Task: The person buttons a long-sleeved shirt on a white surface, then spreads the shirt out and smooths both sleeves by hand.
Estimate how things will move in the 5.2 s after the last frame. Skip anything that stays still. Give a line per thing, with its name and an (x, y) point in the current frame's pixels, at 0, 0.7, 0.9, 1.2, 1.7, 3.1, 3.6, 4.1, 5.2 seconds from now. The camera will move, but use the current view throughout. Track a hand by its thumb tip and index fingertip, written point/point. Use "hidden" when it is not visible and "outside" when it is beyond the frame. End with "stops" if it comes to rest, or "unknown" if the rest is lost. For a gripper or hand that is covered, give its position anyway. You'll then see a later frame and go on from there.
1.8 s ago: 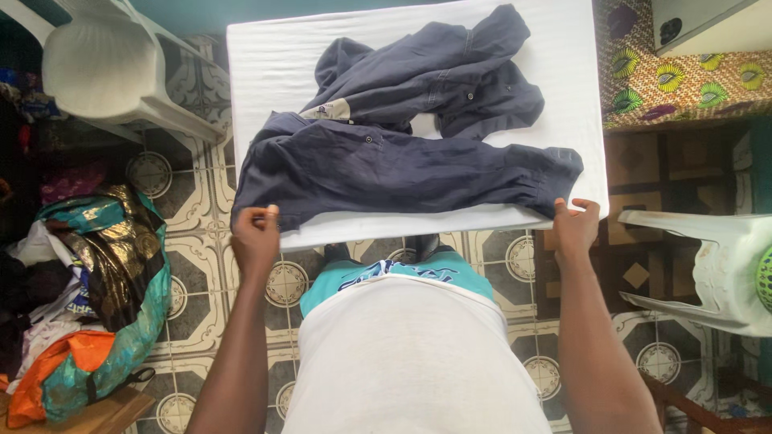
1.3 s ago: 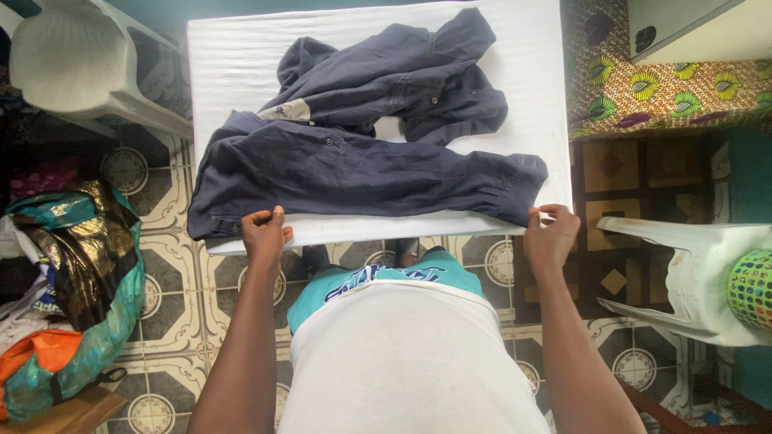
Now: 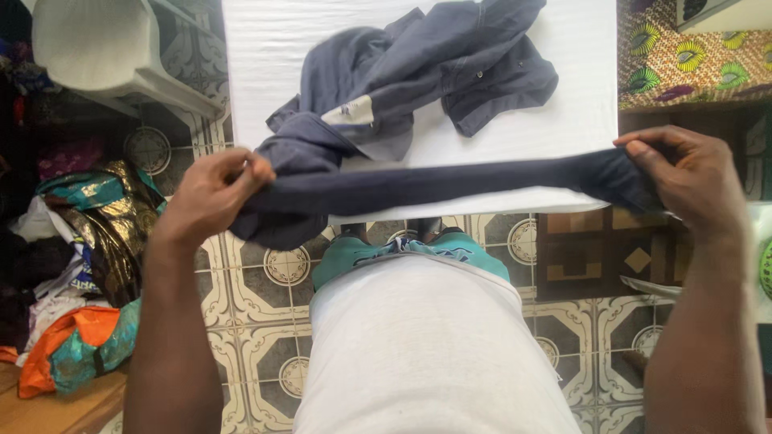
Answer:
navy blue long-sleeved shirt: (386, 121) (402, 106) (409, 101) (411, 103) (412, 122) (396, 114) (379, 48) outside (351, 91)
left hand: (274, 173)/(271, 180) (338, 124)/(330, 123) (342, 160)/(320, 143) (330, 156)/(317, 155) (315, 156)/(307, 154) (323, 112)/(313, 110) outside outside (325, 149)/(325, 156)
right hand: (637, 147)/(629, 142) (520, 130)/(530, 125) (519, 165)/(535, 152) (539, 169)/(542, 155) (548, 196)/(555, 190) (548, 141)/(546, 135) (610, 23)/(606, 29) unknown

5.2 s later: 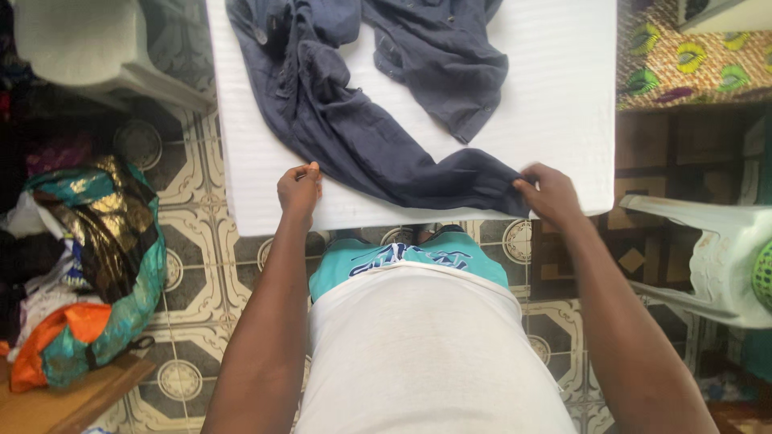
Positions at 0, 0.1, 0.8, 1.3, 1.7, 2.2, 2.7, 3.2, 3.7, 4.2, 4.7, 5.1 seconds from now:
navy blue long-sleeved shirt: (344, 102) (343, 104) (355, 115) (354, 95) (363, 92) (358, 86) (337, 29) (342, 51) (358, 88) (360, 95) (342, 98) (352, 87)
left hand: (317, 163)/(316, 170) (314, 164)/(314, 171) (324, 83)/(328, 78) (293, 20)/(280, 17) (267, 75)/(261, 96) (300, 126)/(305, 137) outside (263, 107)/(274, 122) (323, 181)/(323, 190) (321, 186)/(321, 198) (300, 181)/(285, 174) (337, 66)/(332, 59)
right hand: (516, 183)/(522, 174) (538, 203)/(538, 196) (509, 204)/(517, 200) (512, 209)/(520, 210) (529, 212)/(548, 204) (418, 126)/(433, 113) (386, 19)/(399, 28) (408, 150)/(411, 137) (405, 175)/(412, 168) (408, 181)/(416, 183) (386, 196)/(393, 195) (366, 200)/(375, 184)

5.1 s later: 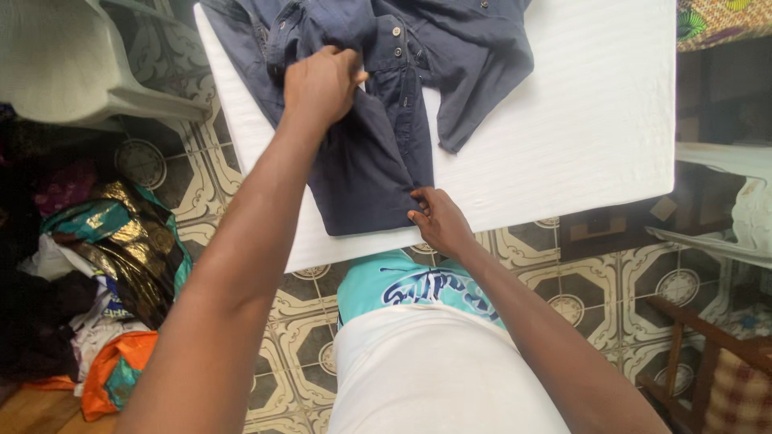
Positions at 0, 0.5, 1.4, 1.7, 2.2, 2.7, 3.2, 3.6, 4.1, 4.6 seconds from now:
navy blue long-sleeved shirt: (380, 90) (385, 80) (385, 70) (387, 63) (390, 61) (395, 60) (384, 64) (386, 82) (391, 82) (378, 64)
left hand: (360, 70)/(353, 61) (345, 55)/(334, 42) (370, 54)/(353, 58) (376, 40)/(355, 59) (378, 31)/(352, 41) outside/(365, 10) (361, 111)/(350, 124) (366, 193)/(360, 201) (379, 209)/(368, 212) (383, 174)/(369, 145)
right hand: (409, 214)/(415, 193) (422, 215)/(424, 207) (430, 198)/(437, 194) (429, 199)/(436, 195) (431, 198)/(435, 194) (438, 190)/(440, 187) (444, 192)/(448, 186) (453, 189)/(461, 188) (469, 189)/(476, 186) (389, 176)/(384, 140)

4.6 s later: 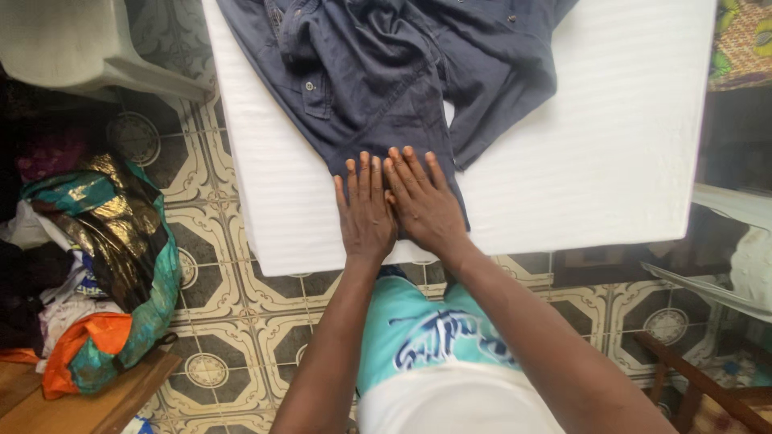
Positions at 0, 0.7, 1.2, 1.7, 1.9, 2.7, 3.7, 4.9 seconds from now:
navy blue long-sleeved shirt: (398, 78) (395, 62) (382, 72) (382, 76) (381, 82) (377, 97) (378, 91) (365, 94)
left hand: (389, 193)/(378, 162) (408, 189)/(378, 149) (408, 184)/(377, 145) (416, 186)/(381, 143) (413, 184)/(381, 142) (349, 226)/(323, 198) (363, 224)/(356, 224) (317, 219)/(317, 207)
right hand: (396, 196)/(395, 159) (577, 81)/(604, 39) (510, 49)/(521, 12) (406, 121)/(414, 57) (406, 124)/(417, 73) (436, 204)/(454, 155) (439, 215)/(455, 199) (402, 244)/(394, 227)

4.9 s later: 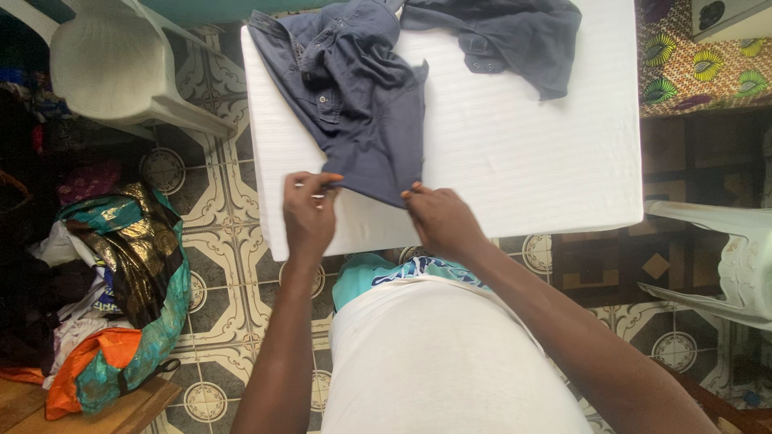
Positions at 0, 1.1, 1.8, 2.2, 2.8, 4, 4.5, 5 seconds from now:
navy blue long-sleeved shirt: (380, 78) (423, 79) (419, 100) (420, 98) (417, 100) (412, 94) (420, 91) (421, 89)
left hand: (338, 188)/(338, 177) (429, 155)/(424, 151) (371, 168)/(347, 165) (413, 174)/(384, 150) (368, 204)/(334, 185) (412, 187)/(379, 160) (412, 187)/(379, 160) (366, 182)/(345, 171)
right hand: (412, 210)/(404, 196) (506, 156)/(503, 149) (459, 120)/(454, 96) (415, 170)/(406, 137) (451, 136)/(451, 94) (458, 139)/(462, 106) (462, 124)/(466, 82) (435, 193)/(434, 173)

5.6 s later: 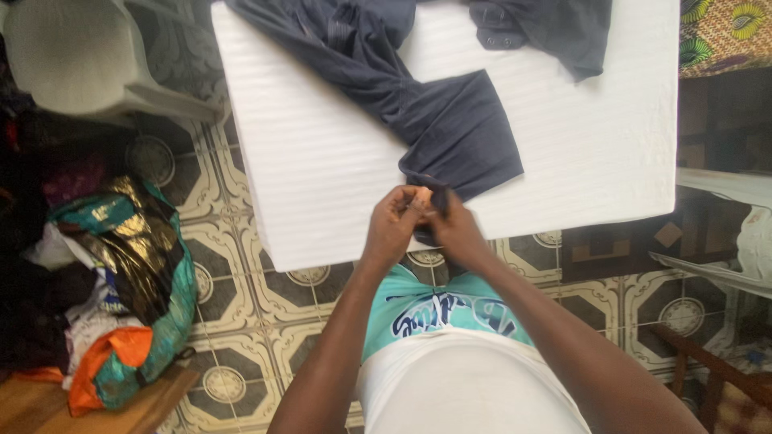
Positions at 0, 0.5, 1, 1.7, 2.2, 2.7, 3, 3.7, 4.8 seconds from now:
navy blue long-sleeved shirt: (404, 90) (412, 101) (436, 101) (439, 96) (439, 97) (423, 89) (426, 91) (425, 92) (410, 82)
left hand: (426, 197)/(428, 196) (447, 179)/(440, 178) (515, 166)/(506, 156) (512, 170)/(506, 144) (542, 153)/(540, 119) (481, 128)/(456, 96) (508, 142)/(496, 108) (512, 135)/(488, 93) (453, 131)/(445, 97)
right hand: (425, 216)/(436, 193) (602, 161)/(598, 159) (605, 154)/(615, 147) (599, 156)/(605, 154) (551, 164)/(561, 130) (537, 163)/(577, 115) (539, 160)/(577, 115) stops

